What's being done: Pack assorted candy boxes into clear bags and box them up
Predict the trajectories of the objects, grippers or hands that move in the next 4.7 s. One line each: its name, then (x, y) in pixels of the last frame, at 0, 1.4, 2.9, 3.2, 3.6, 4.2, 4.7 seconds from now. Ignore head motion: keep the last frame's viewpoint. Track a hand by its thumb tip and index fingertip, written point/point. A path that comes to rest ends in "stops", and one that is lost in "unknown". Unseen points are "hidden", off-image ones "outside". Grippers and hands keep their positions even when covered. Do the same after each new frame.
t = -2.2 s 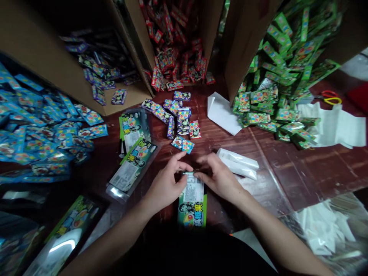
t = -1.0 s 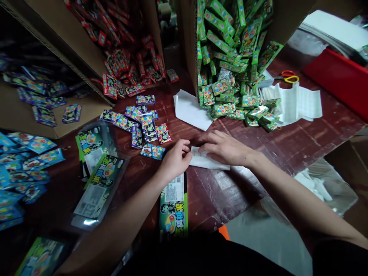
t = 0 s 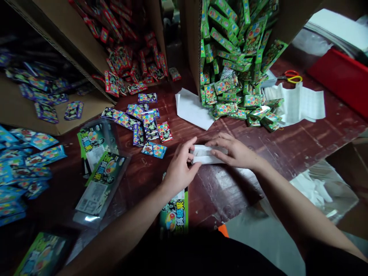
white sticker sheet: (207, 155) (209, 162) (204, 155) (201, 172) (197, 176) (198, 178) (201, 176)
left hand: (198, 163)/(195, 139) (196, 166)/(201, 152) (201, 166)/(198, 148) (190, 156)/(189, 138) (191, 156)/(193, 145) (195, 156)/(197, 145) (201, 157)/(201, 145)
right hand: (213, 153)/(206, 147) (208, 162)/(207, 162) (212, 142)/(207, 148) (213, 141)/(206, 150) (209, 159)/(206, 148) (216, 147)/(213, 147) (210, 158)/(208, 158)

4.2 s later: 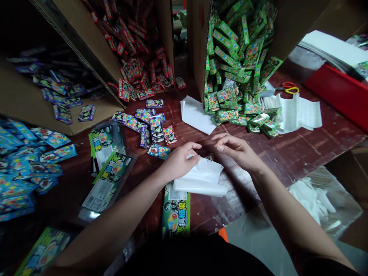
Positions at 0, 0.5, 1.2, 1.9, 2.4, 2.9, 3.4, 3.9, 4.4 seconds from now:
clear candy bag with green card: (176, 207) (176, 207) (176, 207) (176, 207) (151, 227) outside outside outside outside
white sticker sheet: (201, 179) (204, 176) (208, 174) (206, 200) stops
left hand: (199, 157)/(201, 147) (204, 159)/(205, 147) (212, 158)/(212, 157) (193, 149)/(190, 136) (161, 200)/(159, 183) (57, 242)/(42, 231) (112, 242)/(102, 229) (129, 238)/(125, 218) (117, 227)/(119, 217)
right hand: (219, 149)/(216, 149) (213, 159)/(211, 159) (220, 151)/(219, 151) (238, 143)/(238, 135) (219, 197)/(217, 175) (151, 217)/(154, 193) (133, 213)/(145, 157) (133, 232)/(127, 192) (149, 218)/(154, 188)

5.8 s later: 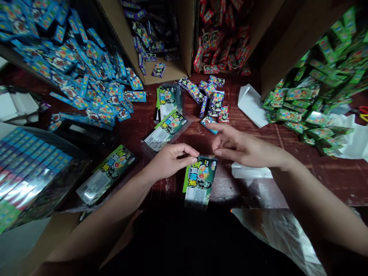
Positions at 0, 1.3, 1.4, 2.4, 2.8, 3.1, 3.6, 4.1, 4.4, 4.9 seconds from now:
clear candy bag with green card: (200, 182) (109, 169) (112, 167) (105, 166) stops
clear candy bag with green card: (166, 130) (161, 137) (165, 136) (179, 171) (186, 154) (179, 153) (178, 157) (175, 154) stops
blue candy box: (209, 124) (209, 124) (209, 124) (209, 124) (209, 124) (209, 124) (208, 128) (233, 130) (233, 134) (240, 140)
purple candy box: (204, 107) (204, 107) (204, 107) (204, 107) (204, 107) (204, 107) (204, 107) (206, 122) (209, 130) (217, 137)
left hand: (198, 161)/(198, 158) (119, 178)/(120, 160) (124, 174)/(125, 157) (186, 166)/(190, 153) (191, 144)/(187, 142) (181, 147)/(175, 141) (179, 166)/(198, 151) (201, 118)/(207, 117) (206, 136)/(218, 123) (217, 139)/(229, 132)
right hand: (218, 154)/(206, 126) (156, 152)/(149, 132) (168, 155)/(161, 136) (198, 160)/(200, 160) (199, 148)/(198, 145) (202, 137)/(204, 127) (216, 135)/(205, 119) (234, 140)/(229, 118) (235, 143)/(230, 123) (241, 150)/(238, 127)

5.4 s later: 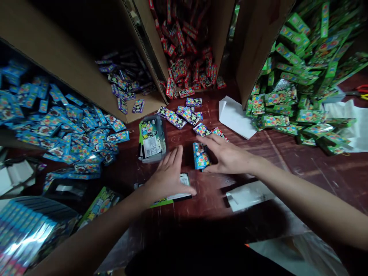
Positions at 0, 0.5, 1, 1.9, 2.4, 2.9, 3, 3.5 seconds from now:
clear candy bag with green card: (164, 190) (163, 202) (165, 190) (176, 181) (175, 168) (196, 173) (210, 177) (231, 179)
blue candy box: (201, 156) (187, 163) (190, 174) (199, 172) hidden hidden hidden hidden
purple candy box: (203, 166) (202, 169) (201, 173) (207, 169) (201, 169) (227, 181) (243, 190) (271, 196)
left hand: (192, 194)/(184, 148) (167, 213)/(163, 186) (171, 200)/(164, 176) (185, 193)/(181, 168) (187, 178)/(187, 158) (211, 185)/(218, 166) (224, 193)/(232, 171) (248, 197)/(265, 175)
right hand: (204, 171)/(194, 137) (192, 178)/(183, 154) (198, 184)/(186, 167) (213, 181)/(201, 164) (213, 175)/(202, 163) (239, 194)/(236, 175) (253, 203)/(253, 177) (278, 206)/(301, 180)

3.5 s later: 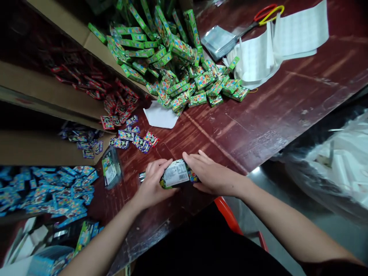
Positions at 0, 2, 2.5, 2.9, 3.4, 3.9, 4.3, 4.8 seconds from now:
clear candy bag with green card: (169, 175) (115, 209) stops
purple candy box: (193, 176) (200, 156) (200, 156) (200, 156) (200, 156) hidden hidden hidden
red candy box: (151, 140) (151, 140) (151, 140) (151, 140) (153, 141) (156, 169) (184, 187) (186, 190)
green candy box: hidden hidden hidden hidden (178, 104) (165, 146) (197, 184) (186, 192)
left hand: (175, 186)/(174, 161) (257, 165)/(272, 151) (268, 166)/(280, 150) (203, 177)/(203, 161) (149, 150)/(136, 132) (142, 183)/(138, 162) (171, 196)/(170, 182) (182, 210)/(174, 173)

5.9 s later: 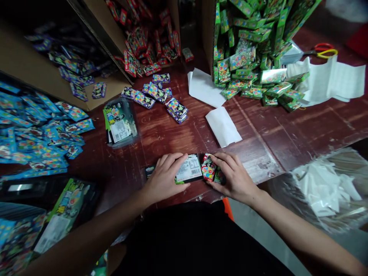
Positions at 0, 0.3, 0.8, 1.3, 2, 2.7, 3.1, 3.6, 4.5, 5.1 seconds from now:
white sticker sheet: (223, 126) (223, 126) (223, 126) (223, 126) (223, 126) (223, 126) (223, 126) (233, 125) (224, 146) (222, 146)
clear candy bag with green card: (175, 169) (179, 175) (178, 176) (190, 168) (186, 181) (188, 174) (190, 169) stops
red candy box: (209, 168) (207, 178) hidden hidden hidden hidden hidden hidden hidden hidden
green candy box: (219, 174) (216, 179) (209, 178) (205, 148) hidden hidden hidden hidden hidden hidden
left hand: (185, 182)/(189, 156) (189, 189)/(194, 161) (191, 191)/(197, 163) (203, 175)/(187, 143) (182, 155)/(181, 151) (190, 148)/(190, 150) (186, 148)/(186, 146) (207, 120)/(203, 101) (219, 126)/(219, 122) (221, 126)/(217, 128)
right hand: (211, 182)/(209, 156) (210, 196)/(203, 165) (219, 190)/(209, 165) (212, 171)/(213, 147) (203, 156)/(203, 151) (201, 148)/(203, 152) (211, 143)/(217, 133) (249, 123)/(244, 124) (220, 121)/(222, 119) (227, 122)/(227, 120)

